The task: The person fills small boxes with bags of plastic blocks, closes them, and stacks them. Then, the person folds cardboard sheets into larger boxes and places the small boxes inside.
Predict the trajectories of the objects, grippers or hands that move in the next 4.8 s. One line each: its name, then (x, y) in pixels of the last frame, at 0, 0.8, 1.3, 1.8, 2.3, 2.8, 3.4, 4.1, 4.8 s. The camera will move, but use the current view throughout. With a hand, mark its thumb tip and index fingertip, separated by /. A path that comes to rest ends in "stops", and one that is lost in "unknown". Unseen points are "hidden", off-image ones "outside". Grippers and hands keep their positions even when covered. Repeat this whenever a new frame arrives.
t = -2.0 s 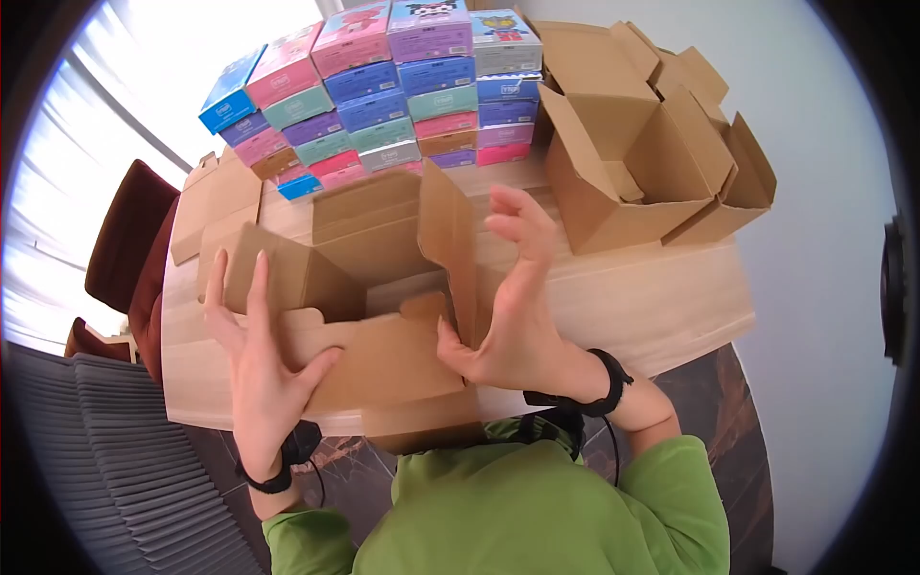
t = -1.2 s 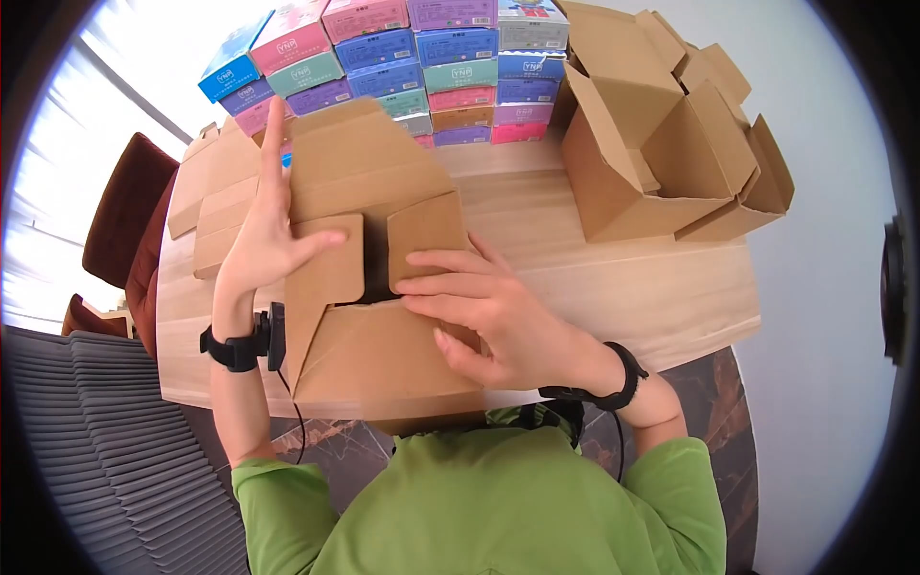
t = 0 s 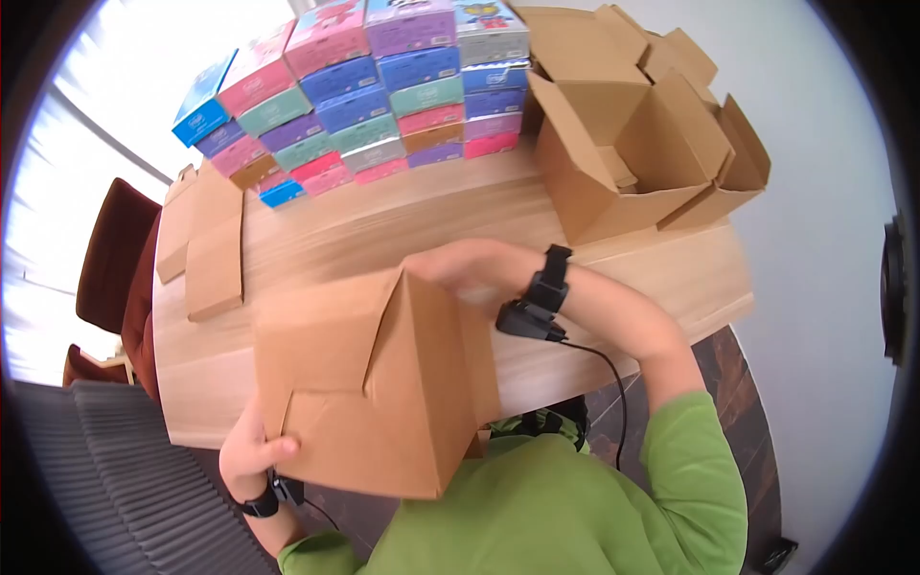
brown cardboard box: (374, 377) hidden outside (632, 9) (627, 21) (633, 23) (613, 13) (605, 23) (605, 23)
brown cardboard box: (213, 244) (213, 244) (213, 244) (213, 244) (213, 244) (213, 244) (213, 244) (207, 237) (169, 229)
left hand: (294, 448)/(292, 377) (235, 569)/(154, 427) (282, 494)/(260, 370) (278, 442)/(275, 343) (274, 443)/(275, 358) (282, 442)/(288, 358) (296, 437)/(303, 359) (216, 286)/(191, 280) (131, 259)/(139, 249)

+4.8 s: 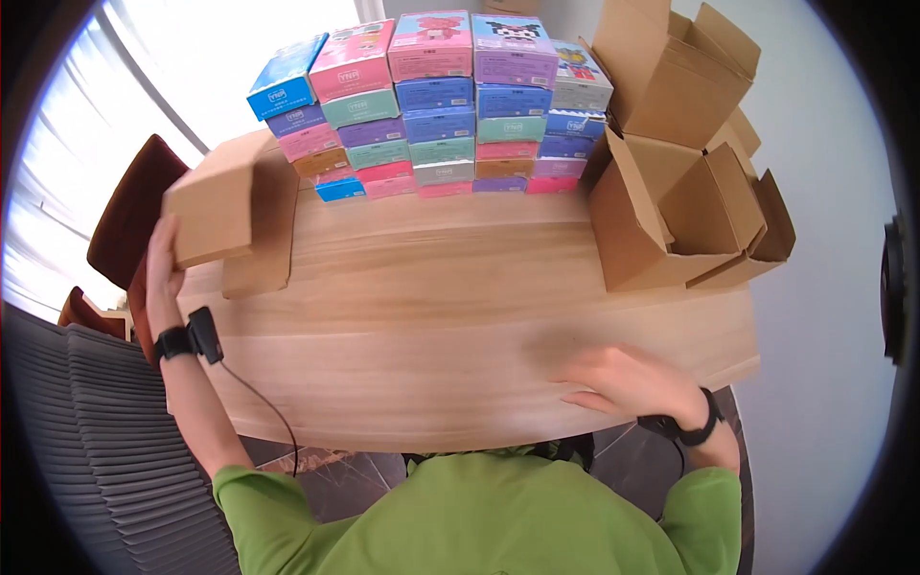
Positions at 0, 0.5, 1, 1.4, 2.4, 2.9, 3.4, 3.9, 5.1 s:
brown cardboard box: (676, 75) (676, 75) (676, 75) (676, 75) (676, 75) (676, 75) (676, 75) (676, 75) (503, 323)
brown cardboard box: (218, 198) (271, 328) (422, 311) (510, 316) (510, 303) (496, 289) (501, 277) (512, 303) (515, 330)
left hand: (171, 219)/(180, 211) (195, 453)/(174, 426) (357, 454)/(346, 389) (352, 357)/(335, 298) (426, 296)/(456, 210) (447, 166)/(444, 134) (471, 208)/(470, 108) (474, 239)/(493, 206) (279, 438)/(272, 369)
right hand: (571, 401)/(561, 380) (376, 167)/(308, 209) (501, 296)/(505, 279) (515, 373)/(546, 371) (590, 280)/(602, 201) (584, 285)/(601, 201) (565, 298)/(535, 263) (583, 275)/(578, 265) (614, 134)/(597, 192)

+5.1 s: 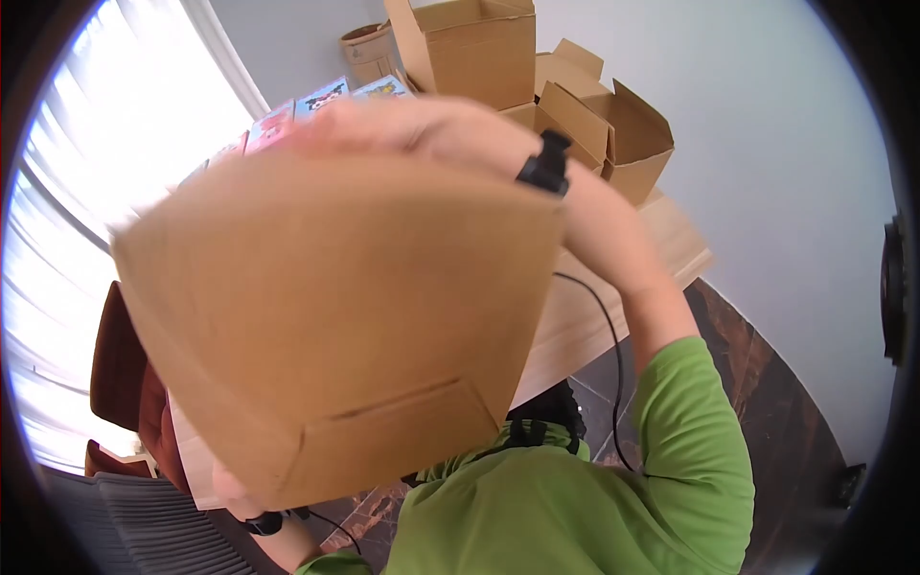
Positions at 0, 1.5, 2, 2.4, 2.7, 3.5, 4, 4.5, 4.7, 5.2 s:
brown cardboard box: (338, 316) (585, 19) (570, 26) (577, 37) (571, 36) (577, 43) stops
brown cardboard box: (206, 313) (206, 313) (206, 313) (206, 313) (206, 313) (210, 319) (197, 360) (288, 393) (283, 346) (285, 268)
left hand: (250, 465)/(233, 415) (312, 309)/(319, 271) (321, 317)/(330, 277) (322, 321)/(330, 283) (317, 335)/(321, 296) (214, 351)/(210, 367) (171, 417)/(172, 398) (292, 513)/(282, 481) (283, 493)/(290, 484) (184, 426)/(157, 391)
right hand: (274, 175)/(336, 200) (601, 11)/(598, 2) (582, 21)/(575, 12) (591, 24)/(582, 15) (589, 29)/(582, 20) (597, 82)/(587, 84) (377, 393)/(363, 391) (277, 304)/(273, 321) (292, 259)/(288, 271) (326, 355)/(351, 342)

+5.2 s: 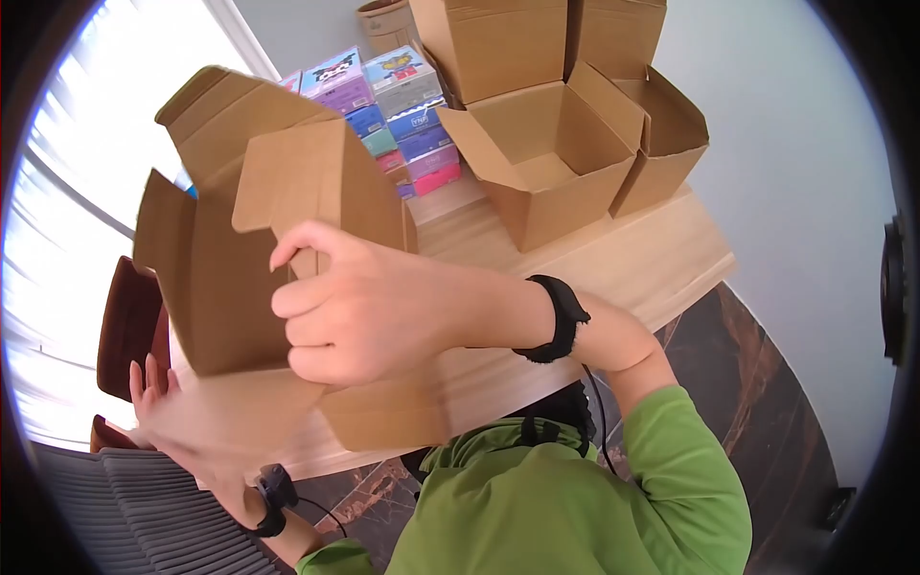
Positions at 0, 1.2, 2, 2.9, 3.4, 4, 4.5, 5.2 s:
brown cardboard box: (280, 259) (352, 321) (377, 321) (320, 413) (309, 314) (340, 315) (348, 329) (348, 329)
stack of small colourful boxes: (356, 115) (356, 115) (356, 115) (356, 115) (356, 115) (356, 115) (356, 115) (303, 155)
left hand: (178, 424)/(150, 387) (241, 293)/(260, 264) (335, 312)/(328, 253) (339, 491)/(285, 433) (309, 454)/(277, 407) (272, 396)/(253, 347) (196, 344)/(206, 324) (223, 241)/(240, 228)
right hand: (324, 360)/(352, 348) (415, 271)/(352, 212) (397, 214)/(389, 206) (277, 389)/(272, 320) (407, 420)/(417, 415) (415, 362)/(416, 341) (450, 207)/(454, 188) (449, 137)/(453, 129)

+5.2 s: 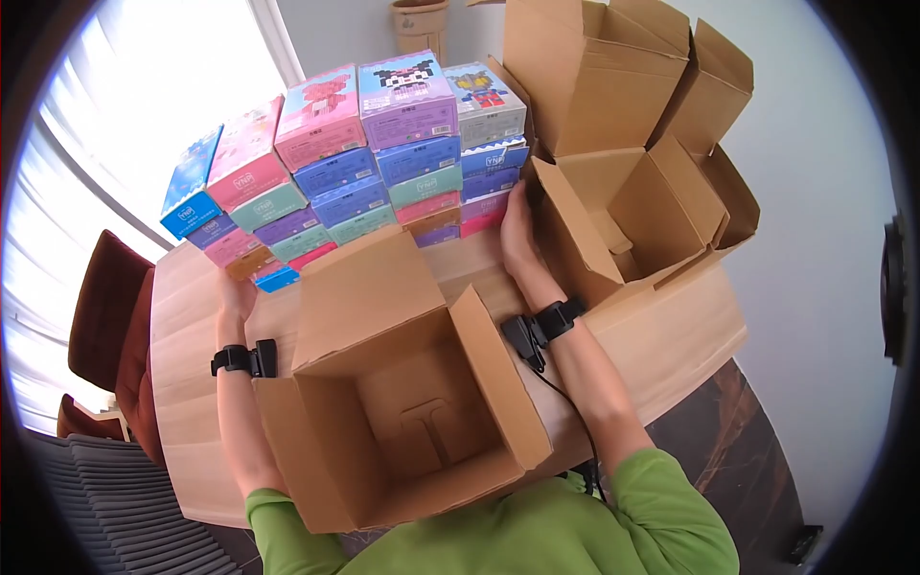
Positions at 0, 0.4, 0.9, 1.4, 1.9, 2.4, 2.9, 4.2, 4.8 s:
brown cardboard box: (400, 395) (400, 395) (400, 395) (453, 395) (484, 374) (499, 383) (526, 428) (526, 428) (493, 374)
small grey toy block box: (483, 103) (483, 103) (483, 103) (473, 109) (472, 112) (480, 74) (437, 222) (436, 355) (518, 426)
stack of small colourful boxes: (345, 175) (340, 181) (340, 207) stops
left hand: (222, 252)/(242, 238) (235, 259)/(239, 246) (358, 442)/(384, 402) (381, 467)/(400, 452) (511, 467)/(497, 480) (526, 477)/(514, 448) (468, 345)/(366, 255) (456, 397)/(417, 330) (456, 465)/(428, 463)
right hand: (512, 182)/(509, 169) (517, 181)/(495, 170) (559, 164)/(552, 92) (449, 103)/(479, 76) (460, 100)/(481, 84) (482, 49)/(506, 32) (434, 135)/(465, 85) (496, 365)/(416, 371) (471, 431)/(455, 389)

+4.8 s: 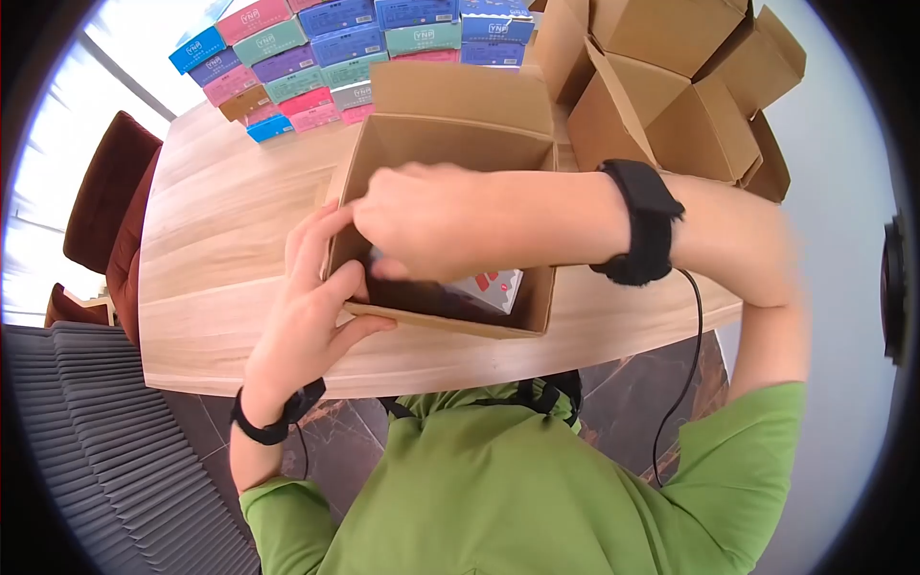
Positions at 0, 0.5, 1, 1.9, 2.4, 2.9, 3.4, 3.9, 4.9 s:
small grey toy block box: (467, 285) (426, 292) stops
small blue box with white scalloped edges: (497, 24) (497, 24) (497, 24) (506, 3) (538, 33) (435, 201) (415, 245) (433, 240) (433, 240)
small blue box with purple cartoon figure: (493, 53) (493, 53) (493, 53) (493, 53) (493, 53) (493, 53) (493, 53) (493, 53) (520, 4)
right hand: (408, 275)/(402, 220) (473, 308)/(454, 287) outside outside outside (422, 189)/(430, 136) (461, 260)/(426, 234) outside outside

